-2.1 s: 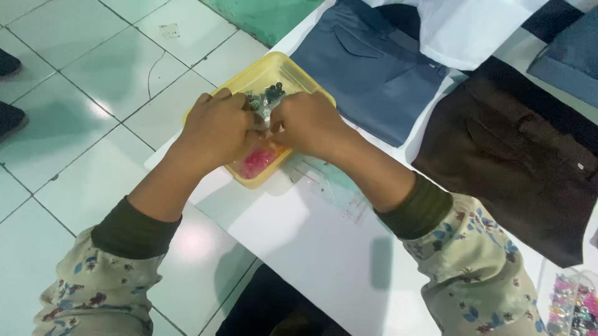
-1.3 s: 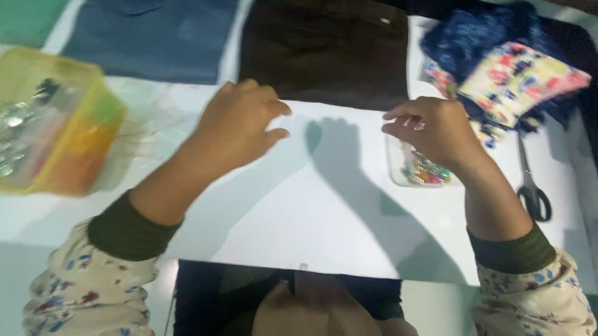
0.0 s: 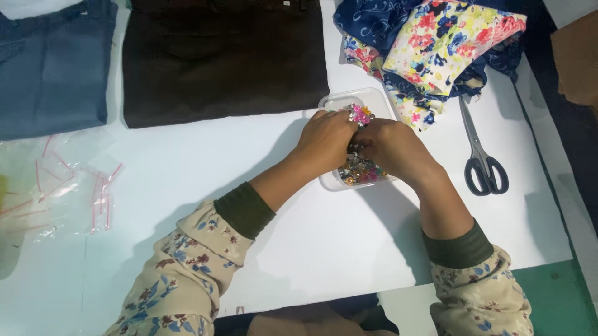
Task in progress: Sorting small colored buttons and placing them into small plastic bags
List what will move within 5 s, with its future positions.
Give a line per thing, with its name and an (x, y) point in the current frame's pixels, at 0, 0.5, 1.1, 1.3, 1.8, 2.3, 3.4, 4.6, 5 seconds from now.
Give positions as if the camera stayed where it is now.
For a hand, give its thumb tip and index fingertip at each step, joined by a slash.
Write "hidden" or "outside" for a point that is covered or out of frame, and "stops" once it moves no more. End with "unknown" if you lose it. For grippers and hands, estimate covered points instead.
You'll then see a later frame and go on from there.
dark round button: hidden hidden (340, 130) (340, 130) (338, 133) (250, 158) hidden (228, 149) (228, 149)
dark round button: hidden hidden (358, 133) (355, 131) (345, 133) (250, 161) (238, 154) (234, 151) (234, 151)
left hand: (341, 144)/(351, 133) (343, 141)/(350, 132) (342, 139)/(348, 125) (341, 138)/(347, 125) (336, 139)/(345, 124) (248, 164)/(256, 153) (224, 160)/(226, 141) (294, 150)/(301, 140) (333, 135)/(338, 133)
right hand: (359, 154)/(353, 138) (359, 151)/(352, 138) (356, 144)/(356, 129) (357, 136)/(356, 127) (348, 131)/(349, 131) (254, 158)/(258, 157) (249, 158)/(246, 150) (356, 124)/(348, 115) (360, 139)/(351, 132)

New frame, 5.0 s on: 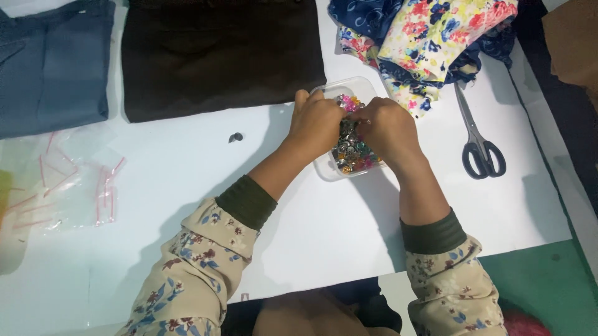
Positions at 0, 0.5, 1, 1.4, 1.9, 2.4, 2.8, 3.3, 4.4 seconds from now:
dark round button: hidden hidden (294, 130) (236, 138) stops
dark round button: hidden hidden (319, 120) (254, 151) (236, 139) (241, 136) stops
left hand: (335, 123)/(339, 120) (337, 119)/(341, 122) (290, 135)/(291, 129) (230, 153)/(226, 145) (225, 150)/(217, 141) (222, 148)/(212, 138) (278, 148)/(280, 138) (344, 127)/(346, 128) (344, 121)/(344, 121)
right hand: (361, 126)/(353, 119) (360, 124)/(357, 123) (323, 120)/(321, 111) (259, 153)/(256, 145) (244, 143)/(240, 136) (246, 150)/(240, 142) (333, 125)/(322, 116) (360, 138)/(356, 132) (368, 127)/(360, 122)

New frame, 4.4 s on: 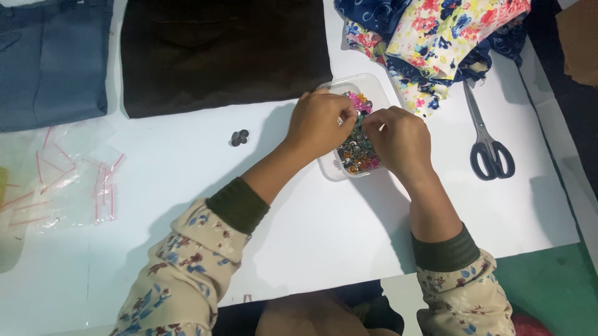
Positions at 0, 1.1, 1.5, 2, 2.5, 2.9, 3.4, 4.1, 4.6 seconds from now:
left hand: (349, 120)/(350, 119) (228, 152)/(228, 139) (223, 151)/(212, 132) (267, 145)/(266, 132) (353, 125)/(359, 121) (347, 136)/(343, 126) (345, 127)/(347, 129) (341, 132)/(345, 131) (345, 132)/(345, 130)
right hand: (374, 126)/(366, 121) (249, 145)/(247, 142) (249, 146)/(247, 141) (316, 118)/(311, 110) (382, 107)/(380, 100) (373, 120)/(373, 113) (376, 119)/(373, 117) (373, 120)/(375, 121) (359, 134)/(362, 131)

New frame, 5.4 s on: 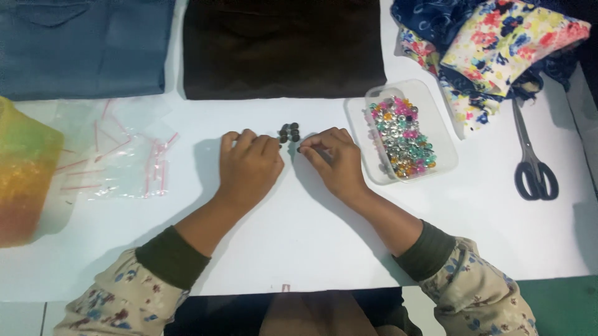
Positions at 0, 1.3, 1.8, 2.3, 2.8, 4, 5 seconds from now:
small clear zip bag with red strip: hidden hidden hidden (155, 167) (156, 163) (247, 145) (241, 151)
left hand: (270, 150)/(272, 150) (272, 147)/(272, 144) (146, 129)/(142, 120) (143, 154)/(135, 134) (151, 136)/(154, 132) (242, 142)/(237, 153) (254, 158)/(251, 129)
right hand: (302, 149)/(303, 146) (296, 142)/(297, 138) (180, 166)/(178, 163) (162, 148)/(166, 143) (162, 132)/(163, 134) (245, 155)/(243, 152) (259, 140)/(259, 128)

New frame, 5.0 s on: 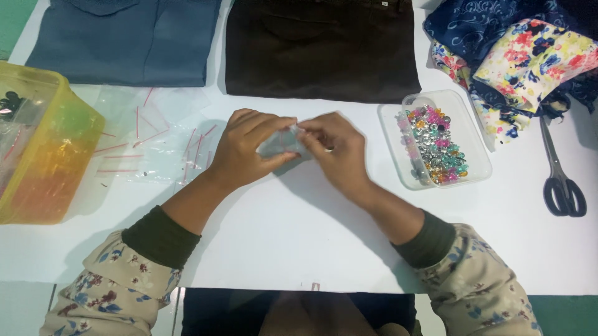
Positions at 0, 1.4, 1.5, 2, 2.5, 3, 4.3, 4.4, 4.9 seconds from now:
left hand: (293, 151)/(296, 121) (300, 156)/(298, 126) stops
right hand: (300, 134)/(301, 122) (311, 140)/(309, 135) (315, 137)/(312, 131) (335, 151)/(332, 146) (318, 145)/(313, 140) (327, 133)/(318, 128) (324, 135)/(318, 130) (324, 138)/(318, 131) (306, 136)/(305, 129)

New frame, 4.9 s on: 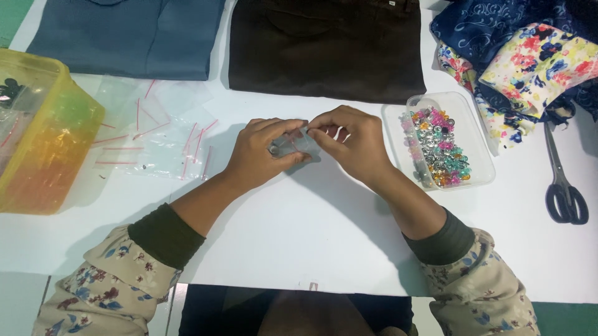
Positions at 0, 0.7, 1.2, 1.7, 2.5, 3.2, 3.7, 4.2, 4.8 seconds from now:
right hand: (310, 133)/(310, 126) (330, 128)/(326, 119) (313, 126)/(316, 118) (316, 126)/(316, 117) (331, 121)/(328, 112) (334, 130)/(331, 123) (314, 127)/(313, 116) (330, 120)/(324, 105) (326, 117)/(322, 113)

